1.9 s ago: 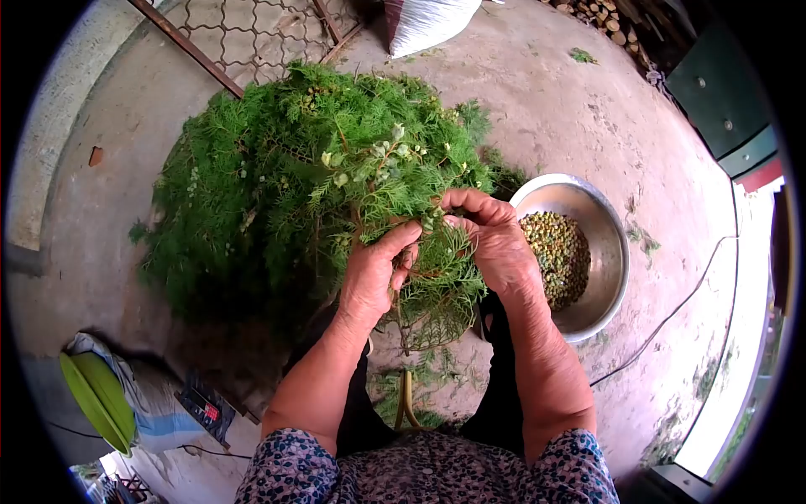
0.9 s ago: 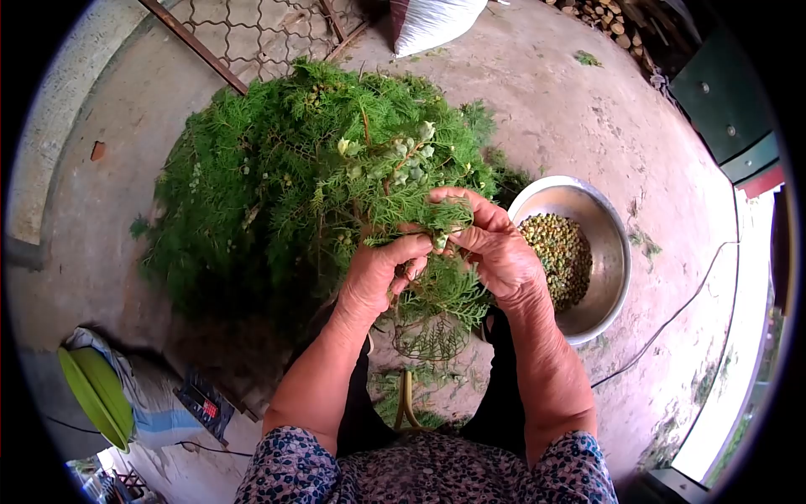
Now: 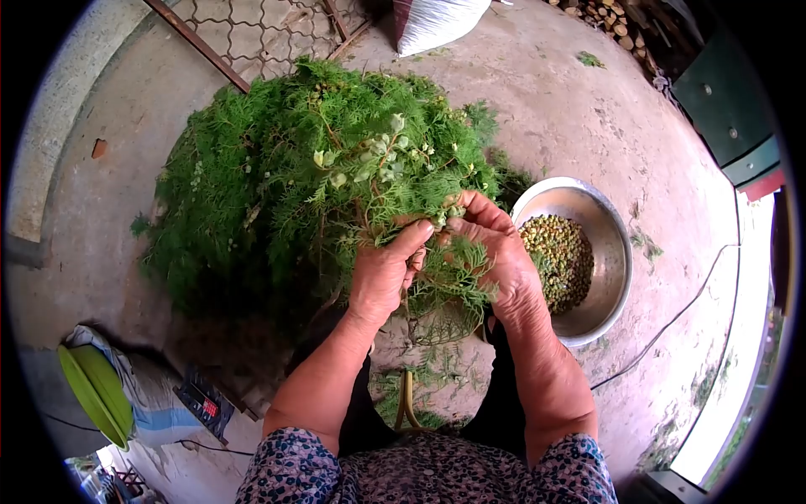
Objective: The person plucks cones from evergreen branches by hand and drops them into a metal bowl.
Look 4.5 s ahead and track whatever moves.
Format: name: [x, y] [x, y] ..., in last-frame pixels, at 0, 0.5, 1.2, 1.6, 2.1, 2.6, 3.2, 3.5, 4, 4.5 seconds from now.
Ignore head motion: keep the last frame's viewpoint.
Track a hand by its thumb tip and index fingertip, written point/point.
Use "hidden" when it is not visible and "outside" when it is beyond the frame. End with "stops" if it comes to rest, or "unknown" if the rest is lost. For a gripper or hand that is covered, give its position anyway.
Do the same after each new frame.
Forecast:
evergreen branch with pale green cones: [382, 205] [392, 208] [376, 199] [371, 202] [375, 202] [356, 200] [339, 198] [338, 195] [341, 196] [363, 204]
left hand: [425, 223]/[423, 225] [434, 226]/[430, 232] [400, 205]/[404, 200] [410, 222]/[405, 210] [419, 210]/[420, 201] [372, 188]/[384, 198] [384, 202]/[381, 191] [385, 201]/[372, 176] [394, 206]/[382, 179] [409, 219]/[402, 178]
right hand: [455, 215]/[448, 202] [475, 205]/[468, 203] [584, 206]/[577, 188] [481, 251]/[482, 245] [485, 231]/[480, 223] [466, 246]/[468, 235] [448, 324]/[450, 321] [453, 336]/[450, 332] [454, 296]/[442, 293] [430, 240]/[449, 255]

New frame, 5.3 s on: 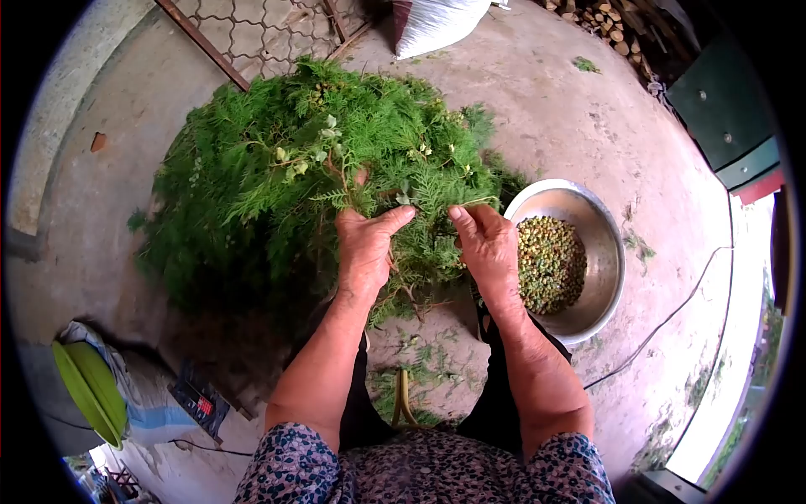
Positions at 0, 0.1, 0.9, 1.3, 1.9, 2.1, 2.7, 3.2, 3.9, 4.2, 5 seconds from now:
evergreen branch with pale green cones: [360, 195] [363, 195] [386, 199] [398, 200] [432, 203] [464, 200] [452, 200] [421, 201] [425, 207] [388, 230] [334, 360]
left hand: [413, 209]/[381, 166] [414, 210]/[383, 167] [437, 214]/[415, 177] [447, 222]/[427, 180] [441, 230]/[441, 213] [467, 225]/[471, 231] [470, 237]/[464, 203] [462, 243]/[448, 196] [464, 257]/[459, 209] [430, 243]/[415, 199] [314, 350]/[333, 352]
right hand: [452, 211]/[460, 220] [436, 220]/[449, 217] [451, 226]/[450, 238] [463, 222]/[478, 208] [479, 232]/[477, 245] [508, 225]/[507, 223] [479, 238]/[485, 232] [508, 218]/[506, 214] [460, 233]/[459, 234] [566, 224]/[560, 213] [412, 372]/[408, 369]

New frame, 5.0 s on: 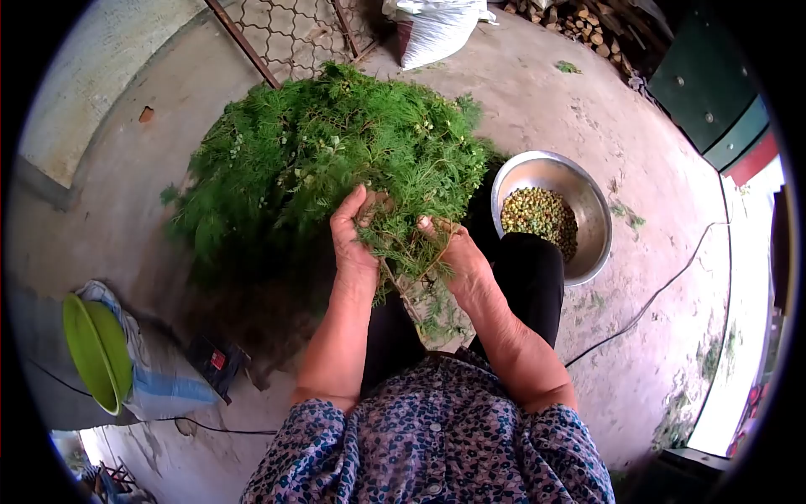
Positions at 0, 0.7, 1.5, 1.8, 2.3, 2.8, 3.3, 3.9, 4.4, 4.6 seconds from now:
evergreen branch with pale green cones: [368, 202] [369, 213] [384, 220] [388, 220] [370, 224] [373, 225] [373, 220] [375, 220] [386, 225] [381, 224]
left hand: [357, 184]/[368, 192] [413, 221]/[394, 199] [400, 237]/[414, 232] [414, 239]/[417, 226] [401, 237]/[401, 227] [408, 241]/[400, 224] [403, 234]/[394, 218] [407, 238]/[398, 224] [425, 243]/[417, 227] [421, 245]/[412, 230]
right hand: [425, 218]/[421, 221] [437, 238]/[435, 226] [425, 246]/[441, 243] [424, 252]/[431, 236] [429, 246]/[431, 240] [441, 233]/[437, 225] [439, 231]/[436, 220] [473, 209]/[472, 207] [450, 221]/[447, 225] [486, 203]/[482, 201]

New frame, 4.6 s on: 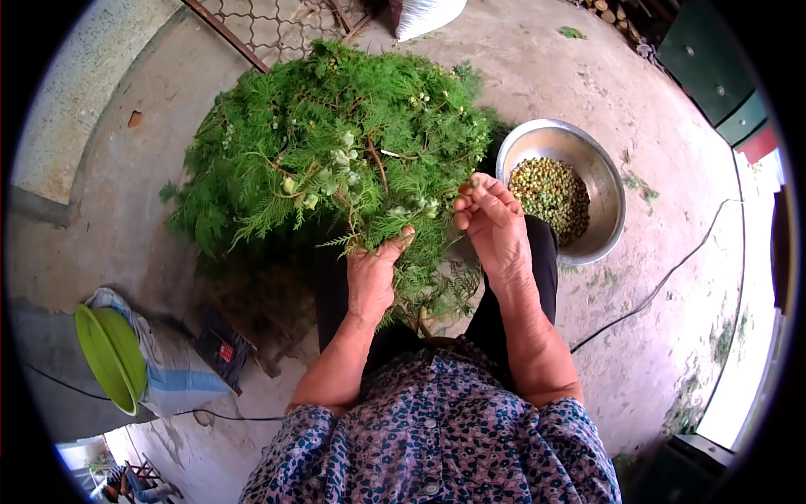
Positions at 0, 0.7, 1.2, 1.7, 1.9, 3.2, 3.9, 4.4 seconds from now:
evergreen branch with pale green cones: [363, 214] [371, 215] [379, 211] [374, 214] [379, 215] [395, 217] stops
left hand: [408, 234]/[398, 218] [414, 241]/[410, 232] [419, 241]/[416, 235] [420, 246]/[413, 232] [421, 250]/[416, 236] [437, 256]/[434, 245] [444, 262]/[436, 246] [441, 254]/[439, 241]
right hand: [480, 184]/[475, 181] [503, 184]/[496, 183] [457, 216]/[449, 218] [467, 215]/[459, 223] [459, 218]/[454, 227] [453, 258]/[451, 234] [455, 241]/[448, 240] [486, 221]/[474, 215]

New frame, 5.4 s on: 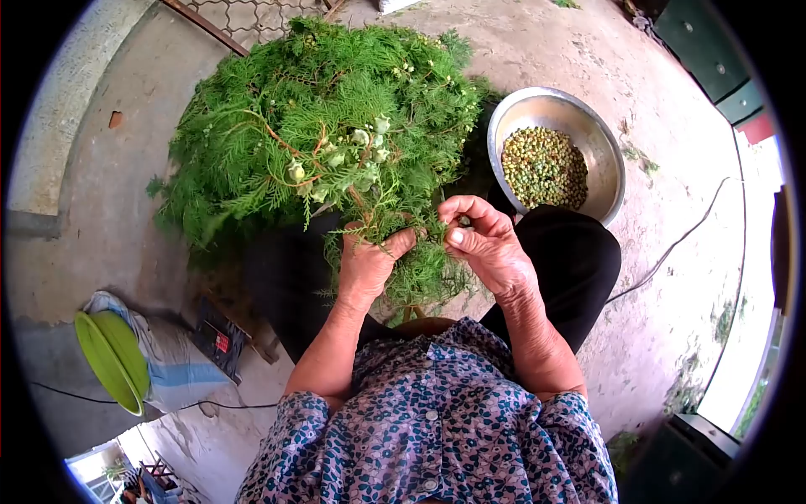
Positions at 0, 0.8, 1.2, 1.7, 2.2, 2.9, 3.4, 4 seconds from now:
evergreen branch with pale green cones: [359, 198] [353, 206] [372, 202] [362, 210] [370, 205] [368, 211] stops
left hand: [419, 229]/[412, 214] [411, 240]/[407, 224] [422, 245]/[421, 232] [371, 215]/[382, 202] [354, 210]/[378, 211] [362, 221]/[378, 229] [350, 222]/[356, 235] [360, 223]/[378, 225]
right hand: [453, 232]/[446, 209] [505, 190]/[489, 189] [445, 237]/[440, 228] [585, 166]/[566, 164] [490, 188]/[477, 189] [461, 196]/[457, 198] [500, 186]/[485, 197] [443, 219]/[441, 220]

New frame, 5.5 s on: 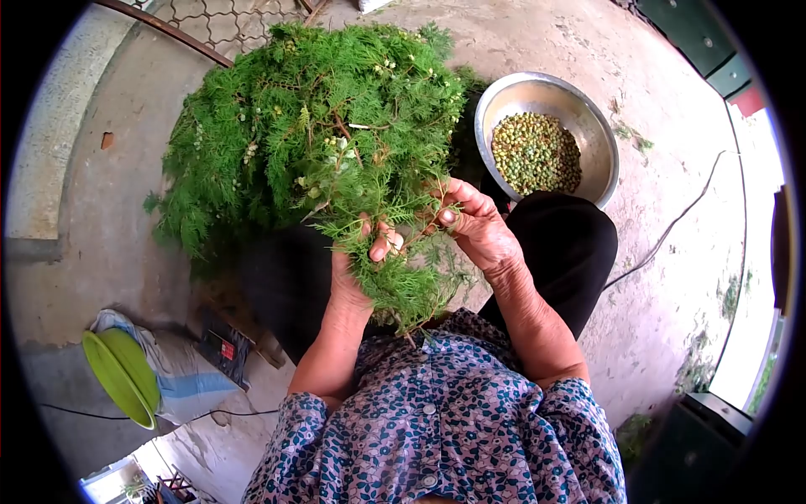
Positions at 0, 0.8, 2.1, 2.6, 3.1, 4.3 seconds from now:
left hand: [360, 221]/[376, 230] [362, 219]/[375, 226] [372, 213]/[389, 220] stops

